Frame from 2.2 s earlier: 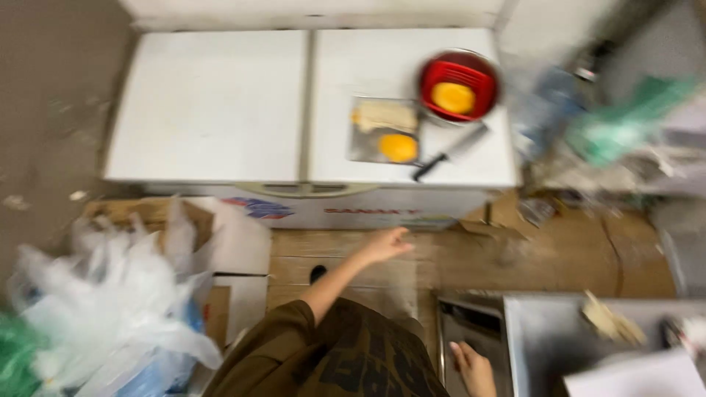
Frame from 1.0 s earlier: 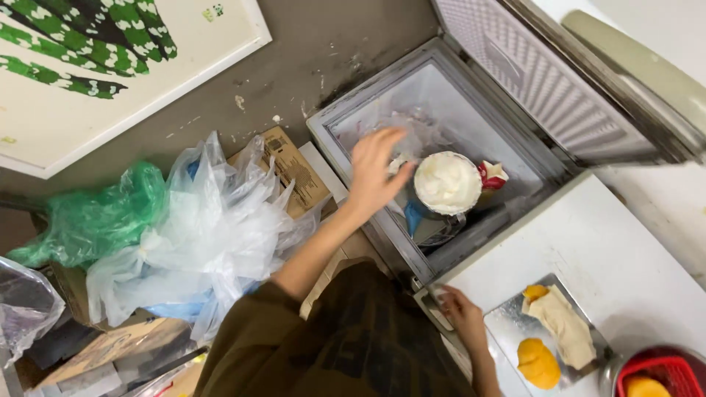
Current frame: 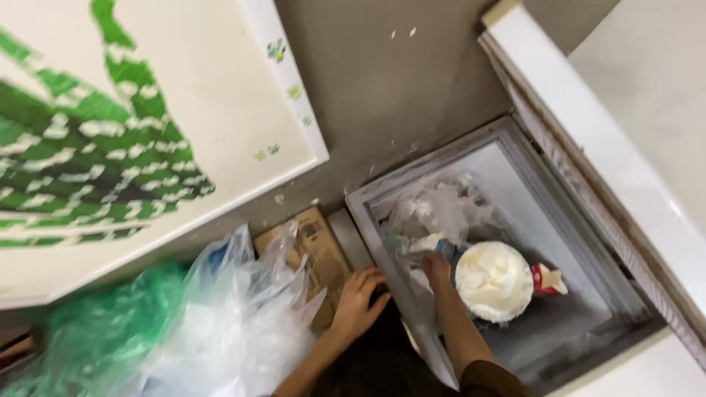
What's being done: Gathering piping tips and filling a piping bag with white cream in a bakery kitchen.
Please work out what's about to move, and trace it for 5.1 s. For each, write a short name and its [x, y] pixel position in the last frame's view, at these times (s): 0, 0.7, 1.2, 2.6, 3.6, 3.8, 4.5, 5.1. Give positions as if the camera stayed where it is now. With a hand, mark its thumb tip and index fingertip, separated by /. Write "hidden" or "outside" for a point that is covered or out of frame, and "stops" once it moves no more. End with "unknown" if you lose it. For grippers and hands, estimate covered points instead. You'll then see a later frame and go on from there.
used piping bag with white cream: [430, 210] [459, 201] [439, 197] [454, 337] outside outside [463, 239] [434, 242]
left hand: [387, 297]/[383, 280] [385, 270]/[381, 249] [427, 226]/[428, 230] [414, 335]/[394, 317] outside/[433, 396] outside/[441, 386] [442, 275]/[442, 258] [370, 301]/[369, 285]
right hand: [428, 253]/[430, 260] [472, 202]/[470, 208] [494, 195]/[470, 194] outside outside outside outside outside

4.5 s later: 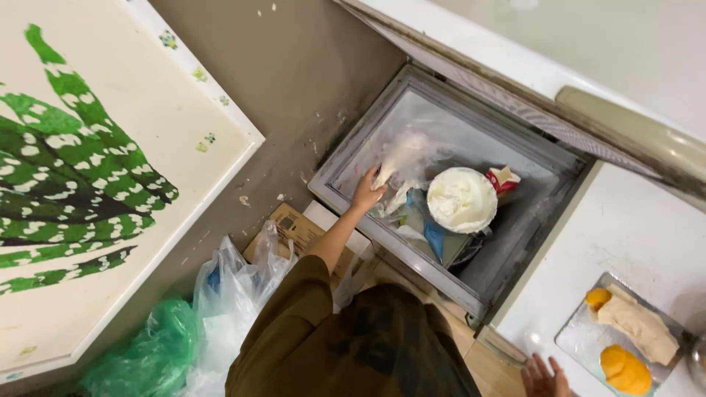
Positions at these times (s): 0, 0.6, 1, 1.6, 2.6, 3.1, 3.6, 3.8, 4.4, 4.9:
used piping bag with white cream: [402, 157] [377, 169] [377, 169] [377, 169] [377, 169] [377, 169] [377, 169] [377, 169] hidden hidden
empty clear piping bag: hidden hidden [225, 276] [244, 263] [269, 312] [465, 300] outside outside outside outside
left hand: [389, 187]/[383, 175] [312, 214]/[308, 203] [205, 264]/[161, 264] [225, 279]/[224, 278] [216, 311]/[214, 317] [286, 335]/[262, 336] outside outside outside outside
right hand: [564, 368]/[551, 357] [489, 281]/[486, 277] [435, 285]/[433, 277] [348, 301]/[344, 281] [302, 319]/[310, 342] [683, 395]/outside outside outside outside outside

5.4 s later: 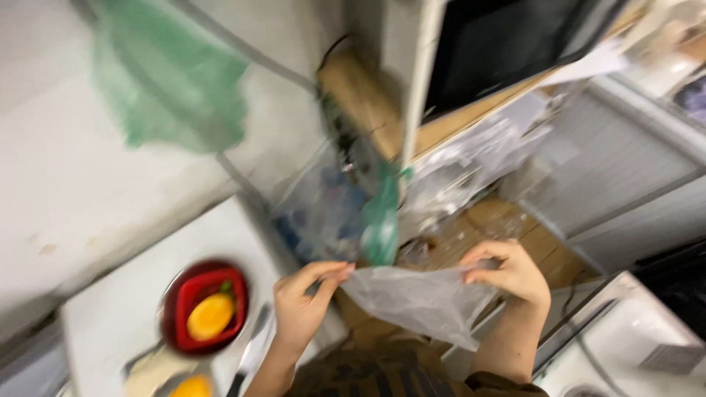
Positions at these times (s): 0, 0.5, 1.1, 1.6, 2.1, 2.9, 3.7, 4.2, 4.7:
empty clear piping bag: [419, 298] [524, 181] outside [660, 54] [655, 68] [645, 81] [630, 80] [621, 22] [623, 15]
left hand: [343, 272]/[344, 265] [453, 124]/[448, 99] [680, 98]/[688, 60] [638, 50]/[626, 41] [631, 73]/[642, 66] [637, 82]/[637, 76] [620, 81]/[624, 80] outside [596, 2]/outside
right hand: [470, 277]/[466, 264] [600, 194]/[604, 206] [691, 80]/[690, 103] [705, 56]/outside outside outside outside outside outside

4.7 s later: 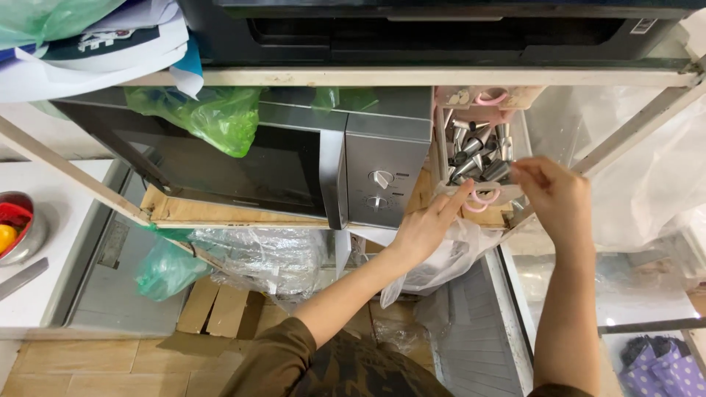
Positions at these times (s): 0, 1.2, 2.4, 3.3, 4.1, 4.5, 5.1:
empty clear piping bag: [447, 259] [443, 294] [431, 285] [435, 282] [429, 277] stops
small plastic drawer of assorted piping tips: [488, 97] [488, 97] [496, 120] [487, 159] [477, 155] stops
left hand: [441, 219]/[466, 181] [440, 255]/[465, 236] [434, 242]/[442, 207] [448, 238]/[449, 197] [442, 234]/[440, 194] stops
right hand: [514, 175]/[513, 168] [463, 196]/[456, 185] [494, 160]/[502, 135] [506, 203]/[516, 191] [448, 174]/[447, 158] [467, 153]/[472, 144] [515, 144]/[509, 129]

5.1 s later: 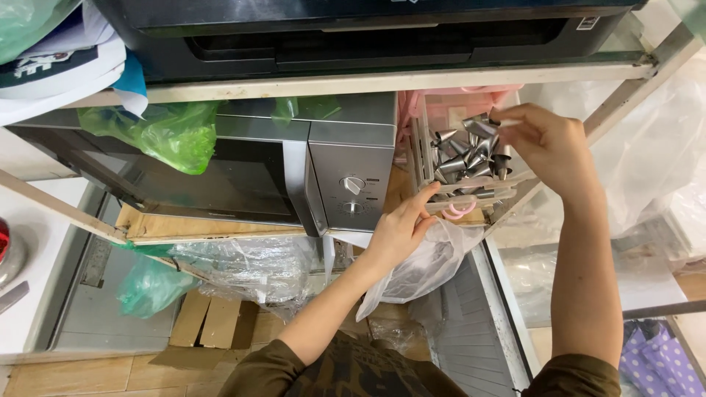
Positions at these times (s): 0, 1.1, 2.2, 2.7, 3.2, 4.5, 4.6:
small plastic drawer of assorted piping tips: [469, 143] [469, 143] [476, 149] [468, 108] stops
left hand: [434, 222]/[433, 183] [436, 224]/[436, 186] [429, 233]/[436, 198] [426, 238]/[436, 202] [431, 239]/[440, 200] [426, 249]/[435, 204] [426, 249]/[435, 203]
right hand: [505, 138]/[499, 124] [484, 149]/[493, 140] [481, 207]/[482, 203] [474, 154]/[465, 132] [464, 178]/[478, 172] [458, 161]/[456, 152] [463, 151]/[454, 143]

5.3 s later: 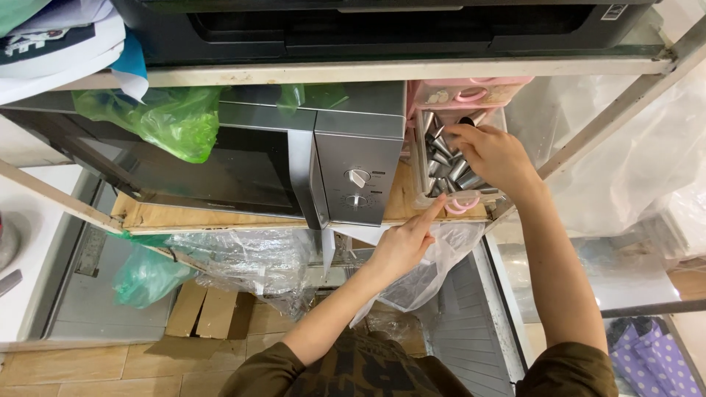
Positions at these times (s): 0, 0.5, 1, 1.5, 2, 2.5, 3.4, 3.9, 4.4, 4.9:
empty clear piping bag: [430, 268] [430, 268] [430, 266] [428, 266] [428, 262] [428, 265] [430, 265] [430, 268] [426, 271] [422, 286]
small plastic drawer with black cable: hidden hidden hidden hidden hidden hidden hidden hidden [454, 185] [458, 161]
small plastic drawer of large piping tips: [461, 154] [461, 154] [461, 154] [461, 154] [461, 154] [461, 154] [461, 154] [461, 154] [460, 129] [457, 107]
left hand: [432, 241]/[438, 195] [432, 240]/[440, 194] [432, 239]/[440, 194] [434, 240]/[439, 193] [427, 235]/[431, 196] [424, 238]/[431, 200] [426, 241]/[434, 201] [424, 241]/[434, 201] [427, 238]/[434, 198] [423, 260]/[429, 217]
right hand: [466, 143]/[453, 133] [515, 138]/[497, 137] [499, 132]/[479, 121] [489, 148]/[478, 134] [495, 177]/[497, 172] [483, 164]/[469, 133] [463, 152]/[441, 143] [491, 162]/[480, 148] [468, 171]/[454, 155] [471, 203]/[465, 198]

